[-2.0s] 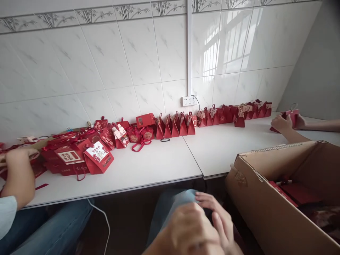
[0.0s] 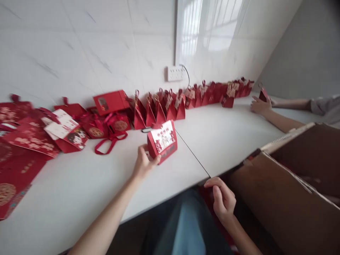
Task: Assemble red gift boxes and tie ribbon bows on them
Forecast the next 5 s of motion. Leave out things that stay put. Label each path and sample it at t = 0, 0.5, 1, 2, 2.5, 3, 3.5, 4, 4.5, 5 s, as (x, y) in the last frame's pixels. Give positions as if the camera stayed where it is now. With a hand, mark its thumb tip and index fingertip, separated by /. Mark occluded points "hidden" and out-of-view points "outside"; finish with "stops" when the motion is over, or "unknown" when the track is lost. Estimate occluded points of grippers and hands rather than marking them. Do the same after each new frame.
left hand: (160, 156)/(149, 148) (194, 233)/(205, 234) (183, 238)/(191, 237) outside/(196, 204) outside/(200, 212) outside/(198, 219) outside/(204, 224) (194, 220)/(190, 206) (187, 208)/(188, 195) (195, 221)/(185, 197)
right hand: (212, 184)/(204, 186) (206, 196)/(204, 202) outside (234, 235)/(212, 199) (238, 243)/(213, 204) (234, 249)/(209, 202) (234, 237)/(211, 201) (219, 222)/(204, 197) (207, 209)/(197, 193) (204, 214)/(195, 196)

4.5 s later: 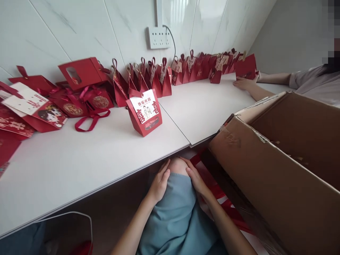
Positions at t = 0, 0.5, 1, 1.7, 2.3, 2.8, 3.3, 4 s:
left hand: (169, 168)/(171, 160) (173, 176)/(168, 161) (186, 182)/(177, 162) (177, 171)/(171, 159) (163, 164)/(165, 159) (158, 170)/(159, 161) (154, 176)/(156, 166) (168, 206)/(159, 176)
right hand: (186, 167)/(179, 158) (182, 170)/(176, 160) (214, 181)/(203, 175) (198, 183)/(191, 177) (179, 168)/(175, 160) (168, 173)/(164, 162) (166, 176)/(163, 166) (188, 203)/(178, 179)

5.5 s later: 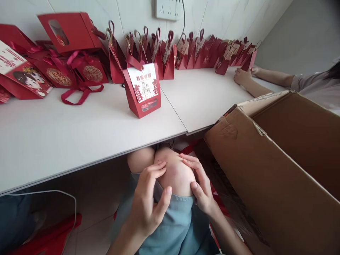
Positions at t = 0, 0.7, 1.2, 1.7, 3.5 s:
left hand: (167, 186)/(168, 171) (171, 157)/(169, 148) (173, 148)/(174, 144) (175, 159)/(173, 156) (166, 153)/(159, 147)
right hand: (192, 184)/(182, 162) (172, 158)/(165, 156) unknown

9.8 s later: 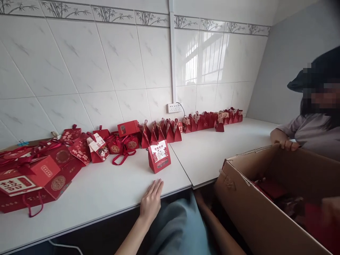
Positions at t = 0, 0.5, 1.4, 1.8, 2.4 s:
red gift box with white wedding-couple card: (159, 156) (159, 156) (159, 155) (159, 160) (153, 162)
left hand: (152, 194)/(163, 182) (154, 193)/(164, 180) (155, 163)/(148, 155) (152, 153)/(152, 153) (147, 150)/(148, 146)

